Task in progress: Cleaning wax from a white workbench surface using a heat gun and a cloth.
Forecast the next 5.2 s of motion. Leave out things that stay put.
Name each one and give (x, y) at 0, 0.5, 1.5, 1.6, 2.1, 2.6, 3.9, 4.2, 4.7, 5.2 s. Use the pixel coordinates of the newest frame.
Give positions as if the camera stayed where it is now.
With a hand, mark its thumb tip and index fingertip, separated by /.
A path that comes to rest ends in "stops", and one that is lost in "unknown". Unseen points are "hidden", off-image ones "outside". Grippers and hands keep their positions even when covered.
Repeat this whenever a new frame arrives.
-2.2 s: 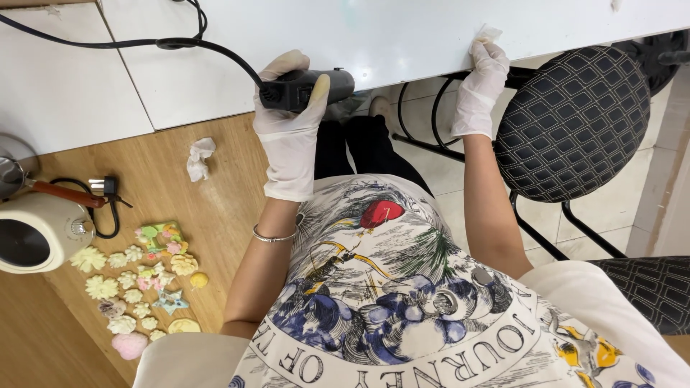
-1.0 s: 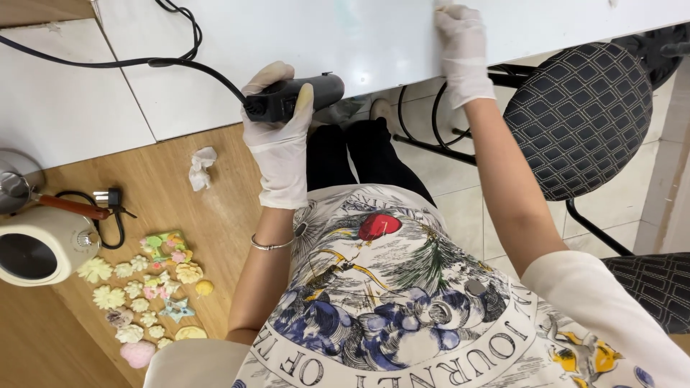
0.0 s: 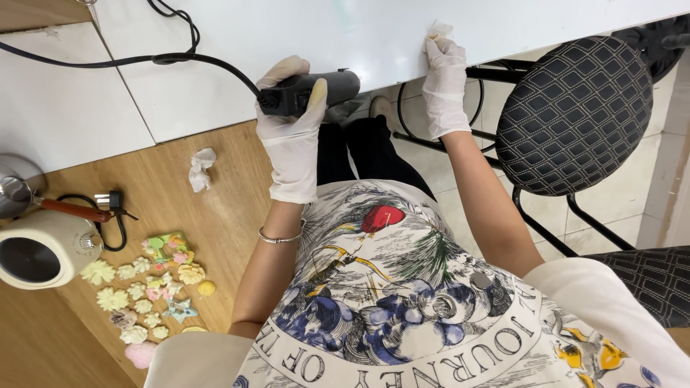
black heat gun with red nozzle: (308, 93) (307, 93) (196, 104) (199, 107) (272, 100) (299, 100) (309, 92) (238, 97) (165, 131) (119, 146)
small white wiping cloth: (438, 32) (438, 34) (390, 62) (354, 79) (430, 39) (440, 40) (439, 44) (333, 86) (309, 56) outside
left hand: (324, 87)/(295, 66) (324, 87)/(294, 66) (184, 105)/(150, 92) (186, 106)/(154, 94) (281, 94)/(252, 79) (318, 97)/(287, 75) (332, 90)/(302, 65) (243, 94)/(215, 82) (146, 134)/(112, 127) (108, 147)/(71, 142)
right hand: (427, 46)/(428, 36) (427, 48)/(428, 38) (371, 90)/(373, 72) (355, 98)/(355, 78) (421, 62)/(415, 44) (430, 58)/(427, 44) (427, 64)/(420, 46) (348, 108)/(339, 89) (316, 72)/(311, 53) (301, 8)/outside

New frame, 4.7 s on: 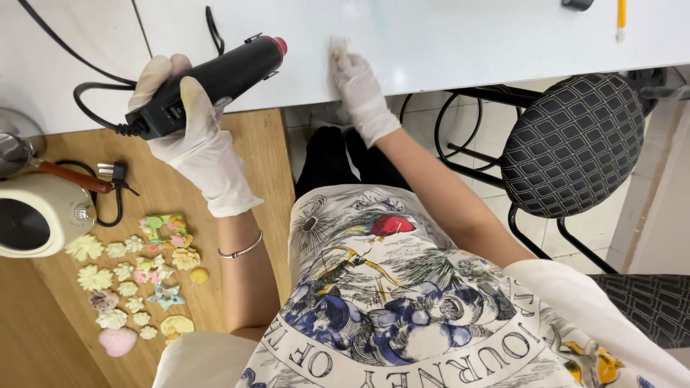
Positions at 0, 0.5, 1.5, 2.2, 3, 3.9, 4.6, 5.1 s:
black heat gun with red nozzle: (209, 85) (161, 91) (82, 114) (92, 91) (154, 44) (177, 62) (185, 66) (183, 67)
small white wiping cloth: (339, 48) outside (299, 14) (271, 23) (428, 8) stops
left hand: (191, 84)/(156, 70) (149, 90)/(110, 78) (74, 117)/(29, 112) (113, 72)/(60, 66) (187, 25)/(138, 7) (209, 45)/(167, 25) (218, 49)/(183, 36) (215, 51)/(178, 35)
right hand: (343, 65)/(341, 46) outside (311, 41)/(291, 14) (285, 44)/(272, 28) (425, 31)/(418, 17) (418, 19)/(413, 25) (425, 16)/(421, 17) (423, 19)/(420, 19)

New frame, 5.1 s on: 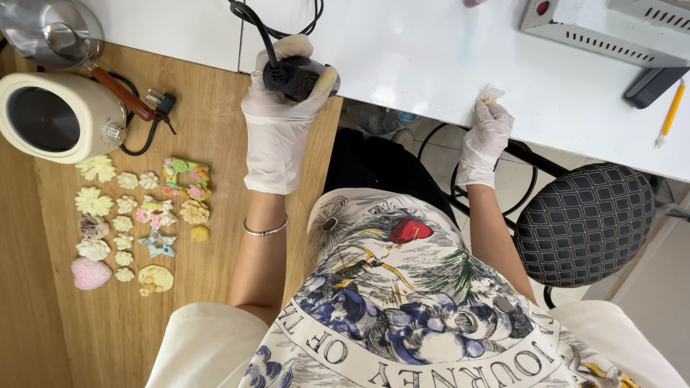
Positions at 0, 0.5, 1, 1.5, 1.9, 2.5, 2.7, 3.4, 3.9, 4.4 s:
black heat gun with red nozzle: (300, 78) (283, 58) (227, 64) (148, 86) (154, 81) (302, 51) (361, 52) (378, 65) (385, 67) (351, 68)
small white wiping cloth: (488, 95) (489, 97) (365, 59) (336, 65) (403, 62) (472, 64) (478, 91) (503, 125) (503, 130) (403, 82)
left hand: (333, 75)/(309, 51) (314, 52)/(284, 26) (247, 58)/(210, 34) (172, 76)/(121, 68) (180, 71)/(130, 59) (325, 43)/(296, 21) (391, 54)/(369, 30) (406, 65)/(384, 38) (409, 68)/(391, 40) (372, 66)/(354, 43)
right hand: (481, 103)/(477, 101) (481, 104)/(477, 102) (371, 82)/(359, 69) (339, 77)/(334, 78) (397, 70)/(396, 79) (470, 68)/(467, 63) (475, 90)/(479, 88) (505, 123)/(512, 122) (497, 128)/(504, 128) (409, 89)/(411, 97)

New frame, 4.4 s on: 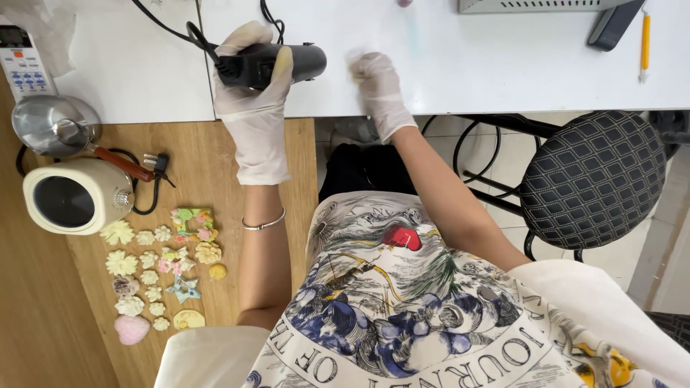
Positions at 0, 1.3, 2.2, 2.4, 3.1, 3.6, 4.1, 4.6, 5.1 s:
black heat gun with red nozzle: (272, 65) (7, 72) outside outside (9, 37) (21, 65) (17, 87) (47, 44) (57, 35)
small white wiping cloth: (357, 64) outside outside outside outside (277, 26) (273, 108) (307, 85) (276, 38)
wooden-handled needle tool: hidden hidden hidden outside (169, 82) (191, 146) (193, 84) (247, 62) (214, 17)
left hand: (292, 56)/(265, 39) (18, 64)/outside outside outside (12, 25)/outside (6, 51)/outside outside outside outside
right hand: (366, 69)/(369, 76) outside outside outside outside (231, 136)/(246, 112) (242, 77)/(257, 73) (285, 47)/(295, 41) (250, 3)/outside

